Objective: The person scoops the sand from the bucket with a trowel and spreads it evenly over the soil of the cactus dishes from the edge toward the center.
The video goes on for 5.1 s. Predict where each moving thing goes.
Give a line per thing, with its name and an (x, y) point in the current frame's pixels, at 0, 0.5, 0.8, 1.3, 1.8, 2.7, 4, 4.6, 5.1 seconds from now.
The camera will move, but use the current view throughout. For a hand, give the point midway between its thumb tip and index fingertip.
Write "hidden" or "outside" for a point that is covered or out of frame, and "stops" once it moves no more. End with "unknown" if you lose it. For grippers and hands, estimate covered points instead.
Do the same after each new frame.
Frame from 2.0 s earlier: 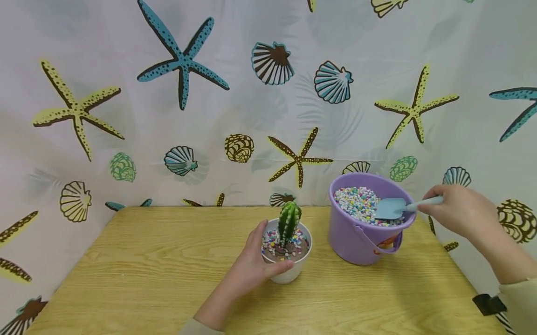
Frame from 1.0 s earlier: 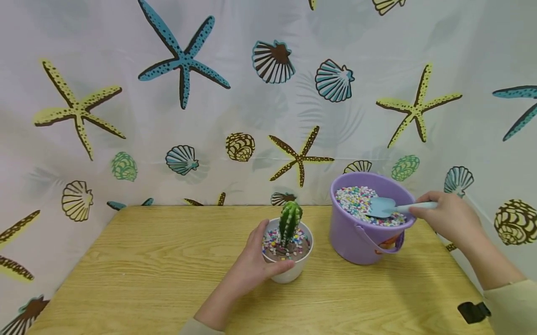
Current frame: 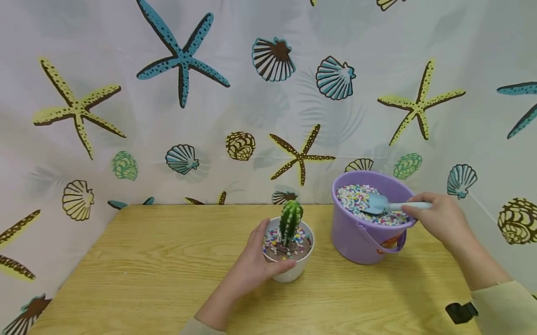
light blue trowel: (393, 207) (392, 205) (392, 203) (392, 201) (394, 201) (394, 205) (390, 211) (380, 216) (369, 221)
right hand: (376, 202) (376, 201) (377, 200) (377, 197) (379, 198) (378, 204) (374, 209) (366, 213) (357, 216)

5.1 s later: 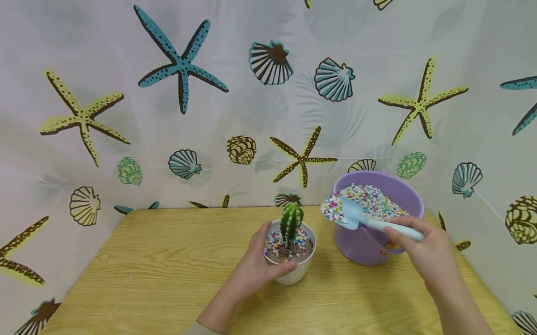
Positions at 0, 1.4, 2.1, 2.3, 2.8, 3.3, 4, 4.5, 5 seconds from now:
light blue trowel: (372, 223) (350, 238) (343, 241) (341, 241) stops
right hand: (359, 218) (341, 231) (335, 234) stops

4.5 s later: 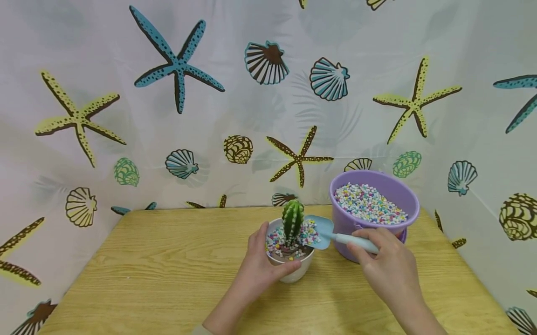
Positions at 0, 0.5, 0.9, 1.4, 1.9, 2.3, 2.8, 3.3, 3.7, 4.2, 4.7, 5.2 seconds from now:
light blue trowel: (336, 237) (336, 236) (336, 236) (336, 235) (336, 234) (336, 233) (336, 233) (336, 232) (335, 231) (334, 230) stops

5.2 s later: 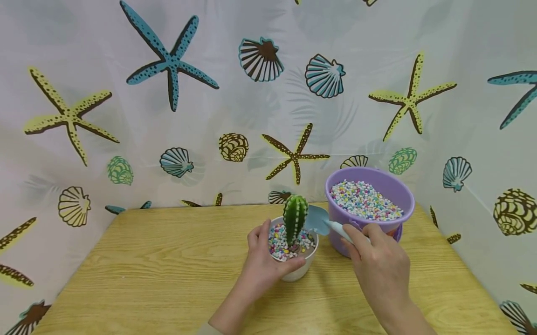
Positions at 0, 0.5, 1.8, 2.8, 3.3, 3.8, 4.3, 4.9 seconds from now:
light blue trowel: (329, 224) (328, 225) (368, 204) (399, 197) (405, 204) (406, 209) (396, 210) (385, 210)
right hand: (322, 227) (321, 226) (357, 208) (384, 192) (390, 198) (391, 200) (380, 201) (367, 202)

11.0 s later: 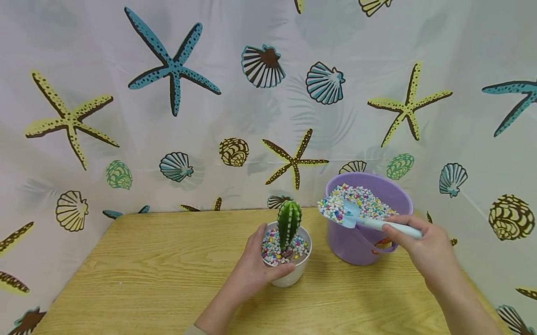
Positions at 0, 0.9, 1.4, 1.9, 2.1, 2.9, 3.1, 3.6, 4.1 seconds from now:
light blue trowel: (368, 222) (356, 238) (350, 242) (344, 245) (341, 246) (333, 244) (334, 243) stops
right hand: (356, 217) (345, 230) (340, 235) (335, 238) (331, 238) (324, 237) stops

